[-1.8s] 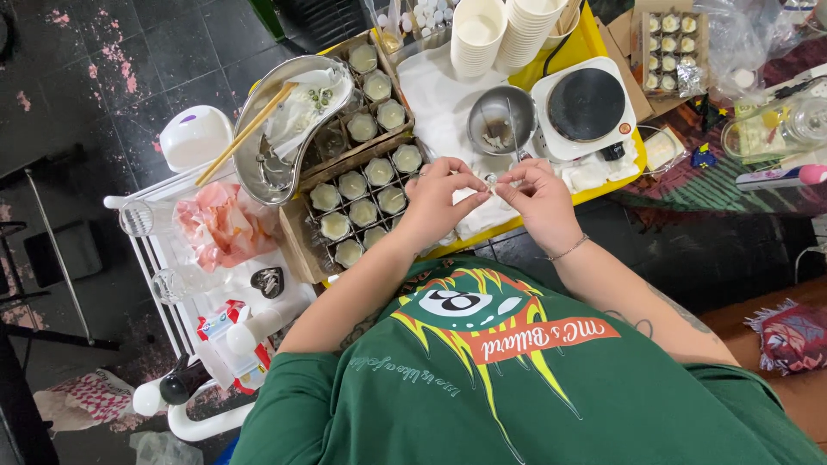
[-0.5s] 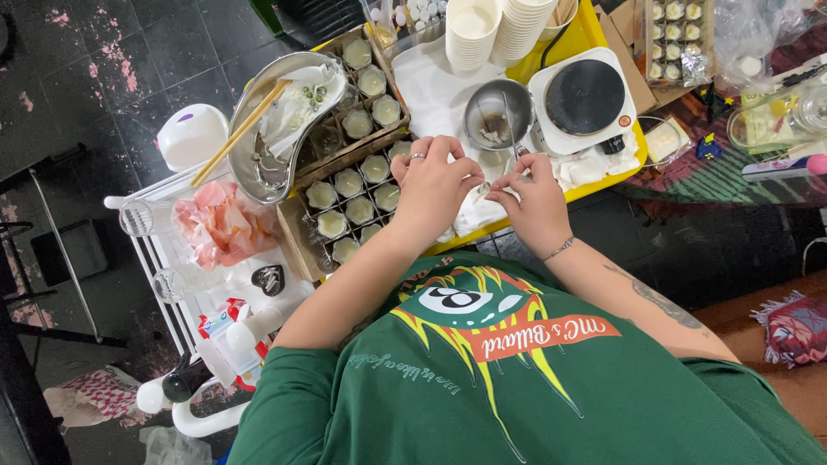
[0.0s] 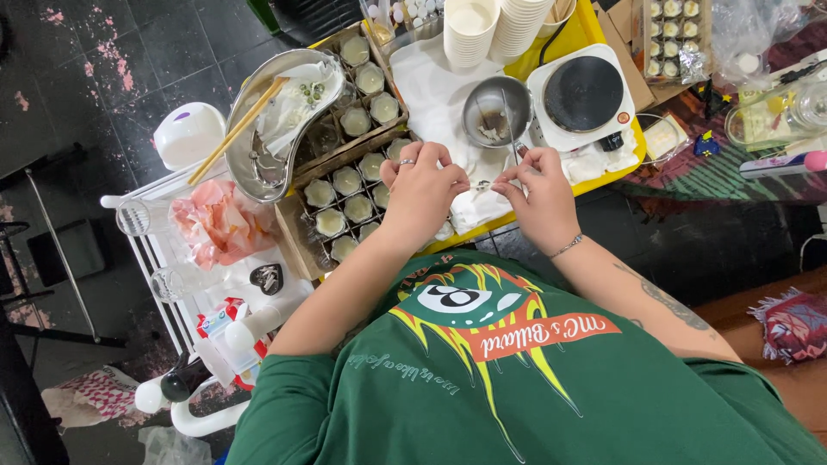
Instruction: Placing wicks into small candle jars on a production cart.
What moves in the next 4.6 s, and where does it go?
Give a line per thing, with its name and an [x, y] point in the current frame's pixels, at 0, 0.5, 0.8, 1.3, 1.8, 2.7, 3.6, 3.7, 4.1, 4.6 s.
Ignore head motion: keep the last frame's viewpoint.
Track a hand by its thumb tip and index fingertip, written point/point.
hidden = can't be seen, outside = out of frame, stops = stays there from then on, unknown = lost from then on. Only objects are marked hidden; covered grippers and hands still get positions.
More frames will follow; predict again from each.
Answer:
short white wick with metal tab: [486, 186] [477, 192] [481, 189] [498, 171] [527, 170] [560, 170] [542, 174] [539, 175] [530, 176] [446, 197]
left hand: [464, 190]/[463, 187] [472, 186]/[469, 184] [468, 185]/[466, 181] [451, 199]/[458, 196] [475, 193]/[476, 181] [493, 177]/[497, 175] [481, 137]/[482, 134] [481, 141]/[486, 130] [471, 144]/[476, 124] [439, 218]/[437, 198]
right hand: [495, 187]/[502, 180] [484, 198]/[488, 190] [490, 193]/[495, 184] [500, 177]/[509, 172] [532, 176]/[541, 171] [567, 180]/[574, 172] [549, 182]/[557, 177] [546, 183]/[554, 176] [537, 180]/[545, 173] [456, 206]/[459, 193]

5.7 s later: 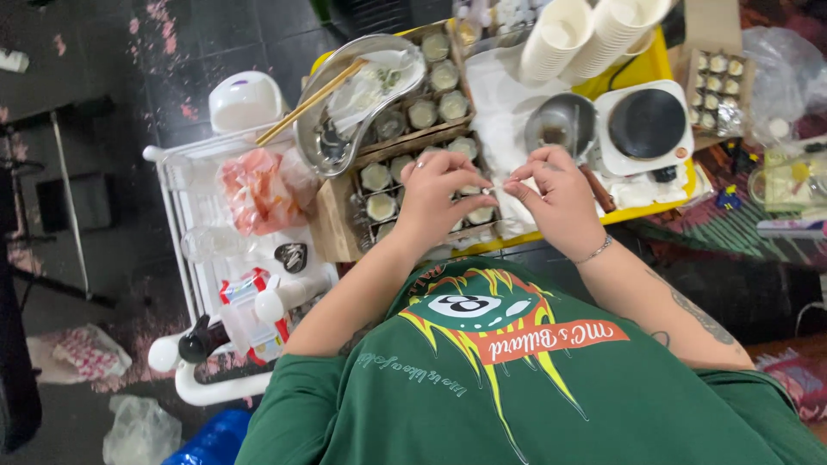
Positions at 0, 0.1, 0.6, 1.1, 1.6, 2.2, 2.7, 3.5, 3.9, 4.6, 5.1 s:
short white wick with metal tab: [495, 189] [525, 179] [601, 137] [596, 131] [611, 135] [618, 141] [560, 161] [434, 211] [381, 237] [375, 221] hidden
left hand: [492, 205]/[485, 188] [509, 193]/[506, 178] [571, 152]/[565, 144] [564, 139]/[561, 134] [556, 131]/[553, 125] [560, 124]/[558, 115] [531, 174]/[527, 164] [442, 223]/[432, 207] [387, 227]/[383, 208] [345, 220]/[347, 213] [338, 222]/[338, 217]
right hand: [507, 190]/[513, 181] [529, 178]/[537, 169] [590, 149]/[598, 143] [583, 150]/[590, 145] [596, 155]/[603, 150] [601, 157]/[607, 153] [551, 172]/[556, 162] [458, 201]/[463, 190] [418, 227]/[423, 217] [403, 214]/[410, 212] [401, 212]/[410, 211]

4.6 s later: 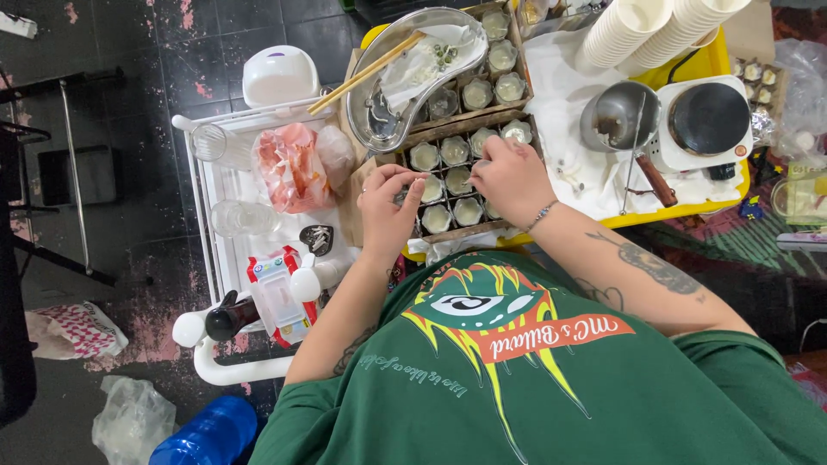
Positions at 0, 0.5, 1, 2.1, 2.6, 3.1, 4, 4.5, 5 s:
short white wick with metal tab: [469, 180] hidden hidden [458, 185] [493, 173] stops
short white wick with metal tab: [578, 187] [578, 187] [578, 187] [578, 187] [578, 187] [567, 189] [573, 167] [591, 175] [585, 168]
left hand: [422, 183]/[422, 176] [413, 184]/[413, 179] [413, 186]/[413, 181] [414, 187]/[412, 181] [455, 174]/[453, 169] [521, 161]/[518, 154] [566, 176]/[563, 162] [600, 179]/[596, 167] [601, 182]/[597, 175]
right hand: [474, 183]/[482, 182] [468, 183]/[478, 182] [466, 182]/[475, 182] [464, 185]/[472, 183] [604, 176]/[610, 166] [570, 200]/[577, 186] [603, 167]/[597, 162] [614, 173]/[600, 176] [608, 173]/[592, 166]

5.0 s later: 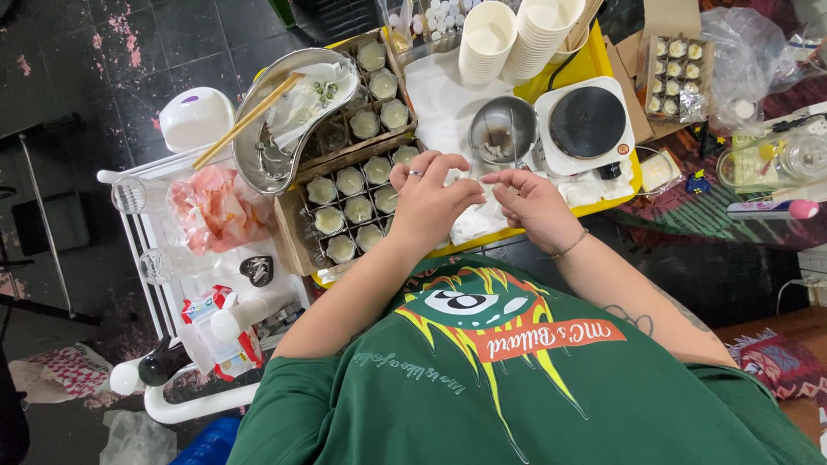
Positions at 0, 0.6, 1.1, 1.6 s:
short white wick with metal tab: [482, 183] [480, 190] [379, 229] [354, 248]
left hand: [480, 202]/[475, 197] [474, 197]/[466, 192] [379, 235]/[372, 233] [355, 254]/[346, 253]
right hand: [496, 188]/[486, 181] [494, 193]/[485, 193] [474, 199]/[457, 196] [457, 211]/[443, 216]

